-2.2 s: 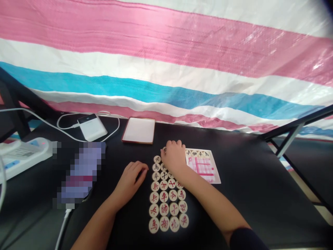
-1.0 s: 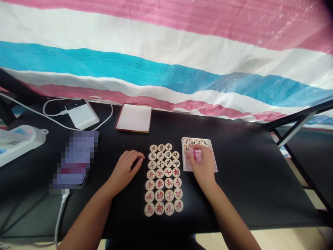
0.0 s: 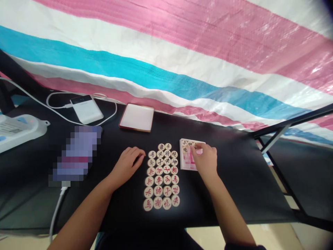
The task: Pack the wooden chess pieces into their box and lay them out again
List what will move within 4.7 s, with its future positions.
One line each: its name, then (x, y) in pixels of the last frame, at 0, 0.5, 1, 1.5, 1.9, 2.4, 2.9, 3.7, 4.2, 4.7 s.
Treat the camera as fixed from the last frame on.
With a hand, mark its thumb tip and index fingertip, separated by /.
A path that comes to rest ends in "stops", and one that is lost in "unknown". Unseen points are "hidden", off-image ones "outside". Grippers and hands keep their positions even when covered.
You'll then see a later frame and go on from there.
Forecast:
round wooden chess piece, black character: (161, 147) (161, 147) (161, 147) (161, 147) (161, 147) (161, 146) (189, 146) (198, 151) stops
round wooden chess piece, black character: (168, 147) (168, 147) (168, 147) (168, 147) (168, 147) (168, 147) (168, 147) (168, 147) (169, 147) (204, 149)
right hand: (191, 145)/(194, 147) (191, 154)/(193, 151) (192, 153)/(192, 150) (193, 154)/(192, 149) (194, 152)/(193, 148) (166, 149)/(158, 146) (191, 152)/(185, 145) (199, 156)/(199, 151) (168, 147)/(171, 145) (201, 149)/(203, 149)

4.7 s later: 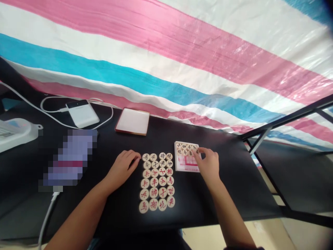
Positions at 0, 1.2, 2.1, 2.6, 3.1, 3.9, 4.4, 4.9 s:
round wooden chess piece, black character: (146, 158) (146, 158) (146, 158) (147, 156) (181, 158) stops
right hand: (194, 150)/(195, 150) (198, 155)/(197, 156) (170, 159)/(168, 158) (148, 156)/(149, 155) (183, 160)/(184, 158) (183, 161)/(182, 159) (180, 160)/(179, 156) (153, 158)/(154, 155)

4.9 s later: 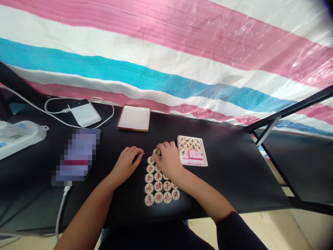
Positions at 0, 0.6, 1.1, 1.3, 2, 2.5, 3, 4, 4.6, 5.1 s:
round wooden chess piece, black character: (183, 152) (183, 152) (183, 152) (183, 152) (183, 152) (183, 151) (189, 139) stops
round wooden chess piece, black character: (157, 152) (162, 150) (165, 152) (179, 152) (183, 138) stops
round wooden chess piece, black character: (165, 151) (165, 151) (165, 151) (165, 151) (165, 151) (165, 151) (165, 151) (182, 143) (195, 141) (194, 141)
right hand: (156, 154)/(157, 150) (162, 151)/(161, 147) (167, 154)/(168, 150) (181, 154)/(183, 152) (184, 139)/(185, 139) (184, 154)/(186, 152) (189, 140)/(191, 139) (182, 147)/(181, 145) (197, 144)/(198, 140) (195, 143)/(195, 141)

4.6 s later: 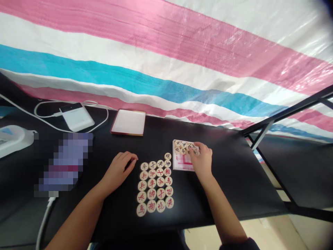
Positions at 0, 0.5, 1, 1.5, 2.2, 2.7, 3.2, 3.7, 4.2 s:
round wooden chess piece, black character: (168, 156) (168, 156) (169, 157) (195, 146) stops
round wooden chess piece, black character: (145, 167) (145, 167) (145, 167) (145, 167) (145, 167) (147, 162) (178, 150) stops
round wooden chess piece, black character: (152, 165) (152, 165) (152, 165) (152, 165) (152, 165) (152, 165) (152, 165) (152, 166) (186, 150)
right hand: (192, 149)/(194, 145) (191, 149)/(191, 146) (167, 157)/(169, 155) (191, 148)/(193, 145) (151, 167)/(153, 161) (151, 162)/(150, 161) (180, 152)/(180, 152) (150, 167)/(153, 164) (185, 151)/(187, 149)

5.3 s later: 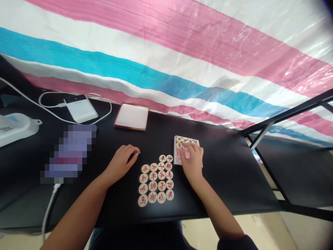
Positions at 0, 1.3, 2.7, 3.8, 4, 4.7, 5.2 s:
round wooden chess piece, black character: (162, 159) (193, 147) hidden (189, 143) stops
round wooden chess piece, black character: (170, 158) (170, 158) (180, 151) (197, 149) (196, 149) hidden hidden
right hand: (183, 150)/(182, 145) (191, 151)/(195, 148) (183, 155)/(183, 152) (197, 152)/(197, 148) (196, 153)/(199, 147) (179, 147)/(176, 137) (184, 148)/(184, 136)

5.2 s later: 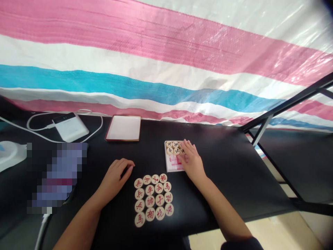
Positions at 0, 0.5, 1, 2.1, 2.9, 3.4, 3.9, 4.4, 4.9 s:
round wooden chess piece, red character: (163, 178) (163, 178) (163, 178) (171, 159) stops
round wooden chess piece, red character: (156, 179) (156, 179) (156, 179) (156, 179) (154, 180) (177, 158) stops
right hand: (180, 155)/(179, 142) (181, 154)/(182, 142) (164, 180)/(159, 174) (178, 162)/(177, 161) (153, 182)/(152, 177) (178, 161)/(180, 158) (178, 161)/(180, 159) (171, 164)/(172, 164) (146, 181)/(144, 178)

